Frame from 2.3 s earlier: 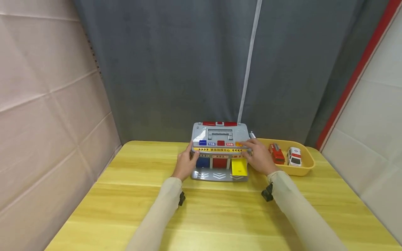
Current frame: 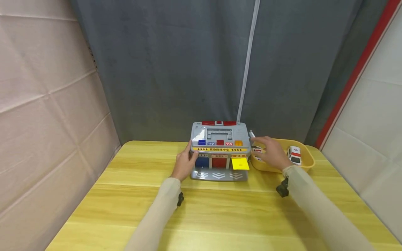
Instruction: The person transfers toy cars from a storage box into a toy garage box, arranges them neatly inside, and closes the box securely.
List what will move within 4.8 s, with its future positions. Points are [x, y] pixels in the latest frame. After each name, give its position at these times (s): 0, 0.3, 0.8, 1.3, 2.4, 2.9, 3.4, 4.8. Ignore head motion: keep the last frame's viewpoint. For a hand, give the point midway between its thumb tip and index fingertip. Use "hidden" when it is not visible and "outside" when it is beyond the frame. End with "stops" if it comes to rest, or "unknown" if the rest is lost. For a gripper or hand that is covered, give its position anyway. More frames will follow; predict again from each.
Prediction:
right hand: [254, 146] [259, 146] [269, 146] [277, 148] [291, 156] [294, 158] [293, 160] [290, 157]

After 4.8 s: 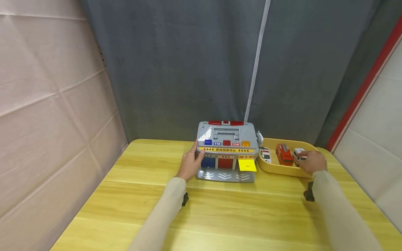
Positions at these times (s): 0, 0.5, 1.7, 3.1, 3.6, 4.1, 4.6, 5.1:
white toy ambulance: [300, 156] [299, 155] [299, 153] [286, 157] [282, 160] [278, 163] [273, 166] [268, 173]
right hand: [299, 159] [300, 157] [301, 154] [287, 161] [284, 164] [281, 168] [277, 172] [271, 177]

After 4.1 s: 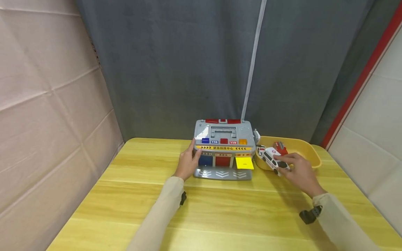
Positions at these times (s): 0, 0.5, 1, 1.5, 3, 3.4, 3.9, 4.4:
white toy ambulance: [274, 160] [270, 164] [265, 170] [258, 175] [247, 178] [246, 179] [246, 176] [243, 175]
right hand: [277, 165] [273, 169] [268, 175] [260, 179] [250, 179] [247, 181] [246, 180] [243, 181]

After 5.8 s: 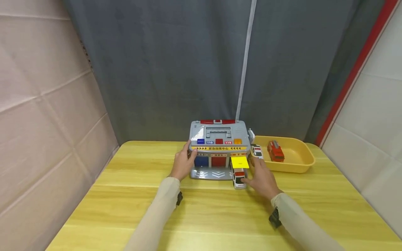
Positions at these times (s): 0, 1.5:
right hand: [247, 170] [247, 157]

